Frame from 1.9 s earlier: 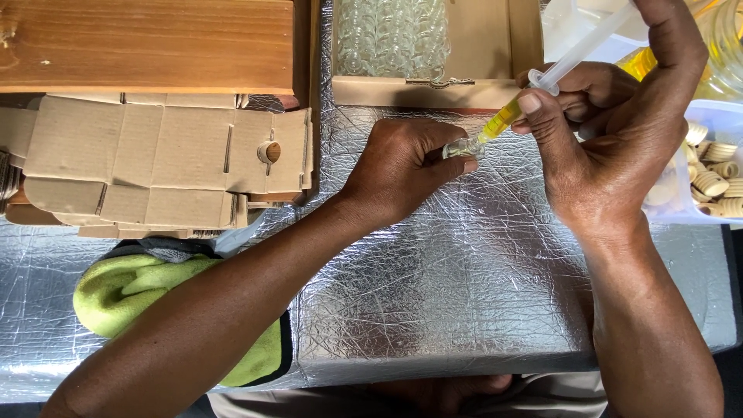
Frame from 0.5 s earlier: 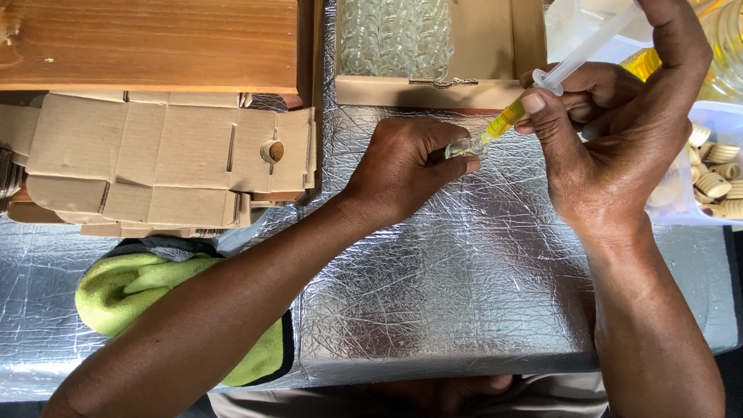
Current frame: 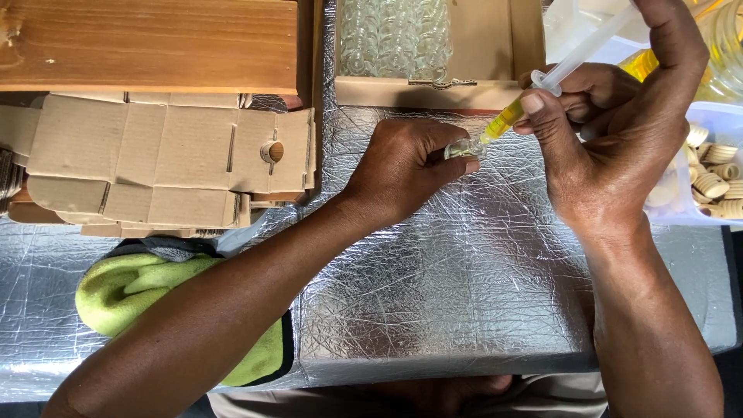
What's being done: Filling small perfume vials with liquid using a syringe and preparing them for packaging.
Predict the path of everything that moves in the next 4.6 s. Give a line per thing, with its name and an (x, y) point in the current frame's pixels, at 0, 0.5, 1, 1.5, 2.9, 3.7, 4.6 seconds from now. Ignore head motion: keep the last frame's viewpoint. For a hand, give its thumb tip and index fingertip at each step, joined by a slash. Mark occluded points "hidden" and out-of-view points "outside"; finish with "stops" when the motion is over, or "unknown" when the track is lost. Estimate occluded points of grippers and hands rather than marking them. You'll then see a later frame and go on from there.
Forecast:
left hand: (479, 164)/(470, 162) (481, 165)/(454, 172) (480, 164)/(474, 160) (479, 165)/(473, 159) (480, 165)/(465, 168) (479, 164)/(450, 175) (480, 166)/(452, 175)

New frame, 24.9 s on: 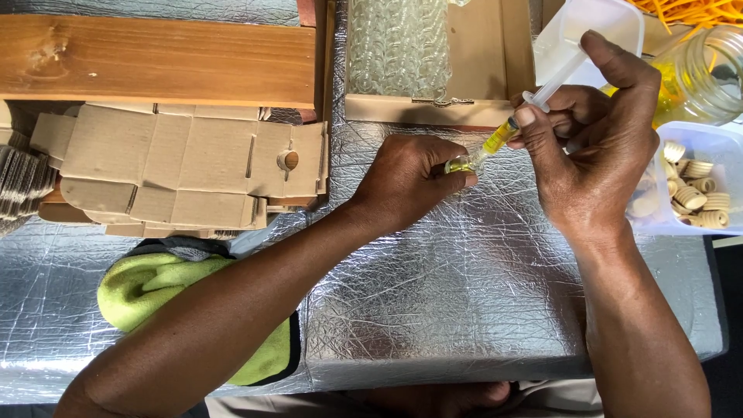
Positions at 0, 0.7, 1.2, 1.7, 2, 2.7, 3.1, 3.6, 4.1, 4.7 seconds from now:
right hand: (523, 105)/(589, 48) (521, 104)/(588, 51) (521, 105)/(586, 51) (521, 104)/(585, 53) (520, 105)/(584, 54) (521, 105)/(582, 56) (520, 103)/(580, 58) stops

